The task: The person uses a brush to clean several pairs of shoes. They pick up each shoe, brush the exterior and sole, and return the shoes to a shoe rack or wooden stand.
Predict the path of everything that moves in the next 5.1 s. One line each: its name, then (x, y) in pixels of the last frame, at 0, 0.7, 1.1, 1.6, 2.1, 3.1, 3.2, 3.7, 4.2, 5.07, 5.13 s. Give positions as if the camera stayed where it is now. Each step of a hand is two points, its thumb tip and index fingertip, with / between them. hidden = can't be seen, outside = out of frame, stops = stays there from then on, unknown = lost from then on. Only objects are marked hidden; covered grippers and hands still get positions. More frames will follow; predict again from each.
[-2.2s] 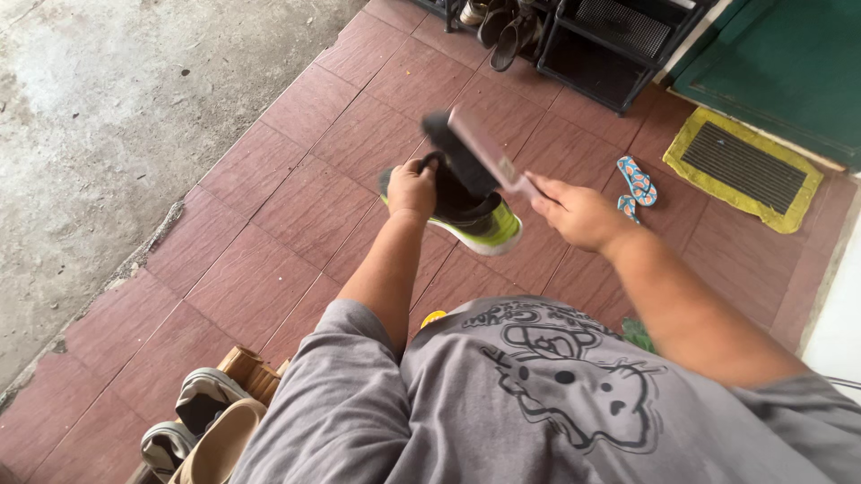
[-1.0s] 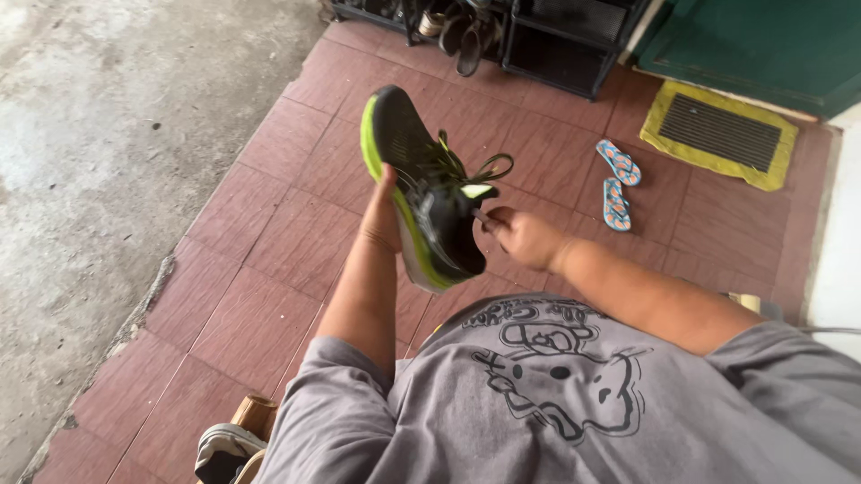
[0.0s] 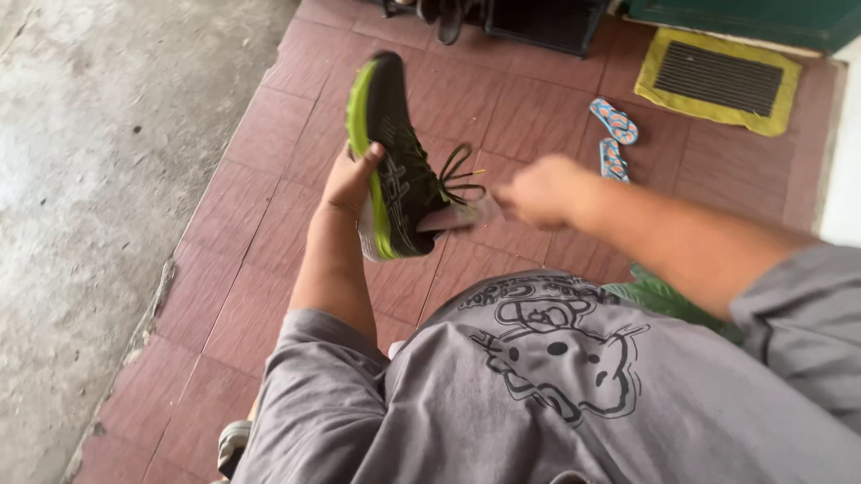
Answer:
pink hand brush with black bristles: (464, 215) (496, 154) (445, 96) (458, 70) outside outside outside outside outside outside outside
black and lime-green running shoe: (390, 159) (355, 106) (374, 79) (374, 56) outside outside outside outside outside outside outside
left hand: (378, 145)/(373, 132) (365, 113)/(305, 84) (372, 72)/(321, 82) (346, 47)/(325, 72) outside outside outside outside outside outside outside
right hand: (510, 213)/(504, 198) (545, 175)/(528, 189) (493, 168)/(484, 136) (497, 114)/(498, 94) outside/(488, 9) outside outside outside outside outside outside

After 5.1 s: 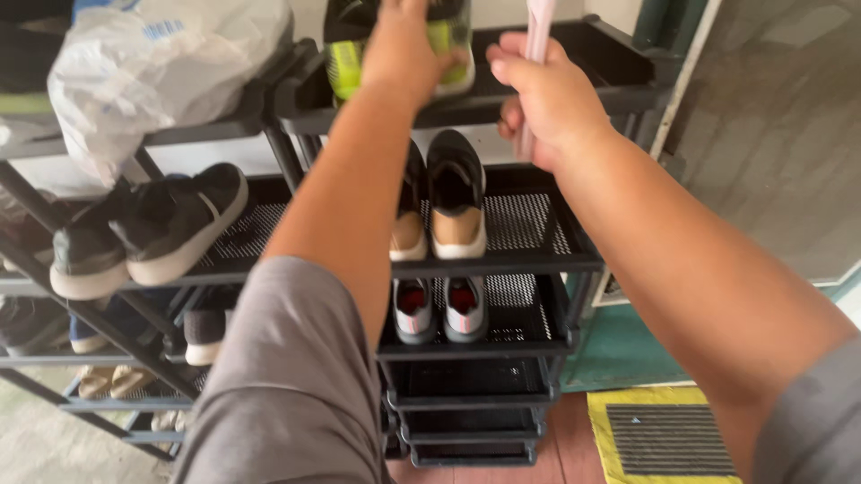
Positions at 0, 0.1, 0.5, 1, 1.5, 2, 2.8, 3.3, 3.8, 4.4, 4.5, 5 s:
pink hand brush with black bristles: (538, 27) (537, 24) (518, 62) (622, 174) outside outside hidden hidden hidden hidden hidden hidden
black and lime-green running shoe: (441, 34) (447, 34) (482, 72) hidden hidden hidden hidden hidden hidden hidden hidden hidden
left hand: (462, 57)/(433, 11) (462, 67)/(434, 13) (489, 51)/(462, 50) (563, 178)/(551, 142) outside outside unknown
right hand: (501, 66)/(504, 41) (499, 70)/(502, 47) (493, 87)/(494, 68) (584, 240)/(586, 212) outside outside unknown

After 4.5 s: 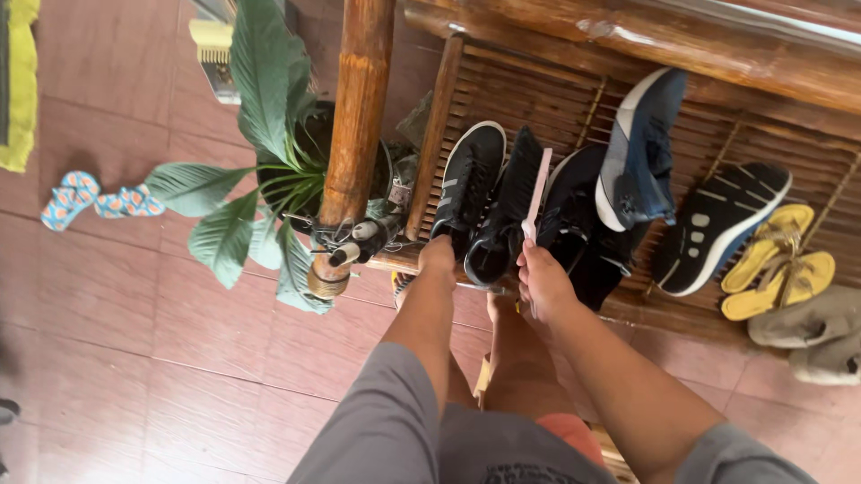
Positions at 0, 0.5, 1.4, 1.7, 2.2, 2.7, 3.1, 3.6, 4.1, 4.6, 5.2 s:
pink hand brush with black bristles: (531, 199) (527, 193) (333, 297) outside outside outside outside outside outside outside outside
black sneaker with white sole and grey stripes: (468, 186) (458, 206) (365, 389) outside outside outside outside outside outside outside outside
left hand: (446, 234)/(454, 239) (453, 216)/(455, 226) outside outside outside outside outside outside outside outside outside
right hand: (530, 242)/(523, 264) (524, 239)/(526, 257) (380, 352)/(391, 351) outside outside outside outside outside outside outside outside

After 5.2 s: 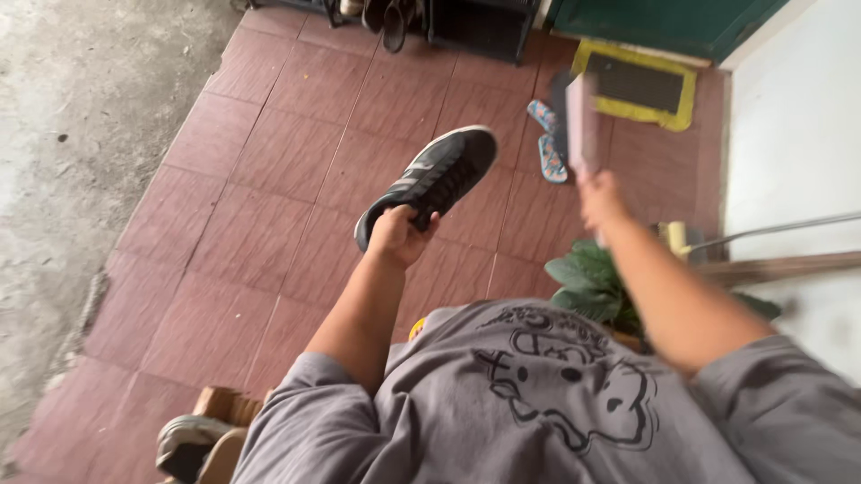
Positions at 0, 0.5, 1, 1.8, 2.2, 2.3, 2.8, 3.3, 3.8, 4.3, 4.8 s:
pink hand brush with black bristles: (579, 134) (572, 87) (582, 106) (560, 63) (499, 155) (497, 179) (504, 224) (444, 150) (473, 197) (517, 150) (472, 127)
black sneaker with white sole and grey stripes: (430, 186) (486, 193) (489, 201) (485, 193) (428, 189) (426, 186) (417, 185) (416, 175) (409, 171) (398, 163) (438, 171)
left hand: (415, 208)/(416, 192) (453, 216)/(452, 220) (451, 227)/(448, 223) (447, 169)/(486, 187) (388, 175)/(441, 169) (385, 174)/(436, 167) (379, 180)/(416, 181) (383, 179)/(394, 169) (382, 176)/(390, 166) (358, 166)/(386, 161) (402, 165)/(415, 162)
right hand: (557, 175)/(564, 177) (530, 162)/(546, 149) (538, 177)/(549, 164) (535, 117)/(533, 121) (549, 205)/(547, 182) (554, 221)/(552, 188) (562, 235)/(548, 214) (494, 206)/(494, 188) (518, 210)/(516, 200) (552, 195)/(545, 179) (522, 193)/(527, 174)

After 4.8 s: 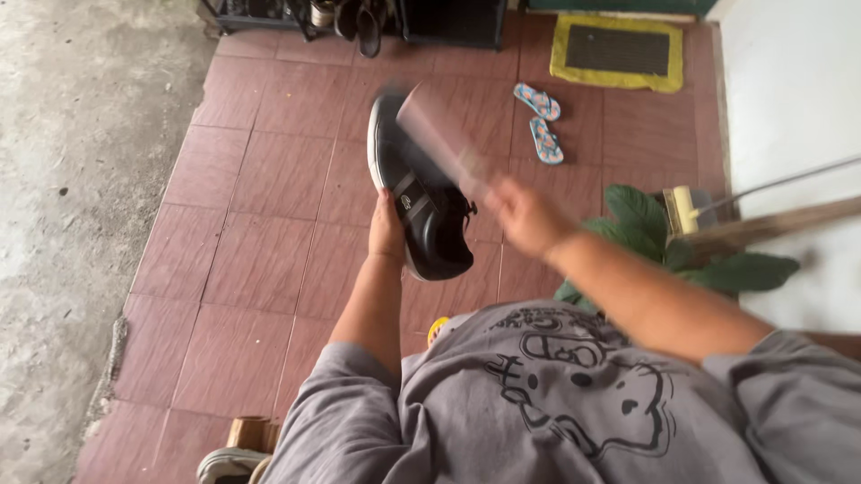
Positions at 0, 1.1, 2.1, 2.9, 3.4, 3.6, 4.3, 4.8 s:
pink hand brush with black bristles: (441, 141) (431, 162) (431, 146) (477, 138) (505, 126) (486, 163) (505, 152) (532, 144)
black sneaker with white sole and grey stripes: (418, 188) (413, 198) (422, 177) (399, 184) (447, 152) (433, 175) (459, 163) (487, 160)
left hand: (381, 189)/(395, 183) (378, 183)/(434, 170) (387, 173)/(395, 166) (360, 188)/(386, 162) (392, 158)/(433, 145) (390, 177)/(425, 167) (436, 182)/(411, 158) (470, 195)/(446, 157)
right hand: (502, 198)/(504, 177) (492, 214)/(479, 187) (479, 194)/(476, 173) (522, 202)/(514, 180) (519, 185)/(509, 174) (510, 210)/(507, 190) (531, 207)/(503, 237) (561, 201)/(505, 228)

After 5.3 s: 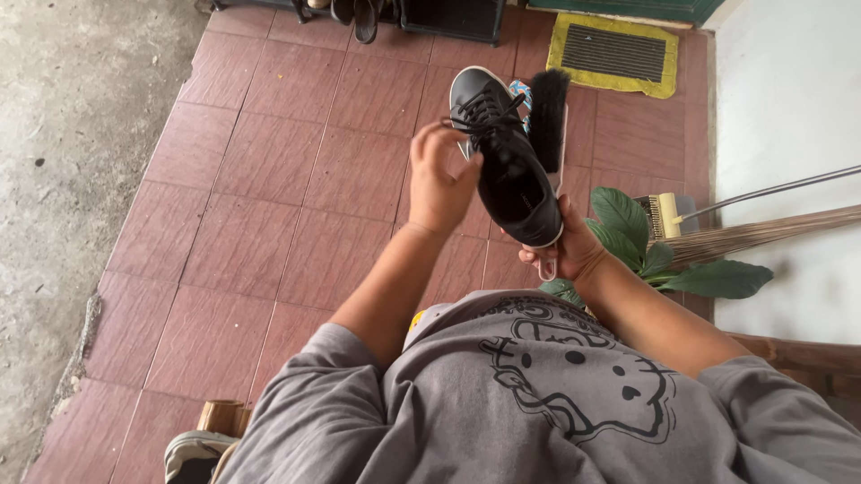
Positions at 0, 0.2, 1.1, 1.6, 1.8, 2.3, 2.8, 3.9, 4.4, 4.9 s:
pink hand brush with black bristles: (553, 141) (553, 139) (490, 175) (479, 179) (493, 200) (491, 207) (471, 199) (454, 205) (512, 170) (475, 187)
black sneaker with white sole and grey stripes: (504, 156) (501, 156) (416, 203) (420, 167) (446, 161) (432, 159) (419, 154) (378, 108) (378, 85) (349, 82)
left hand: (481, 160)/(458, 130) (501, 185)/(478, 156) (412, 169)/(404, 172) (444, 165)/(437, 168) (481, 168)/(469, 175) (390, 146)/(429, 139) (369, 130)/(391, 132) (350, 105)/(362, 90) (374, 99)/(344, 54) (326, 91)/(321, 79)
right hand: (573, 193)/(526, 215) (567, 196)/(531, 218) (567, 213)/(550, 182) (516, 200)/(513, 188) (489, 202)/(488, 195) (499, 205)/(481, 194) (475, 214)/(467, 194) (489, 224)/(466, 197) (556, 217)/(546, 191) (545, 226)/(533, 202)

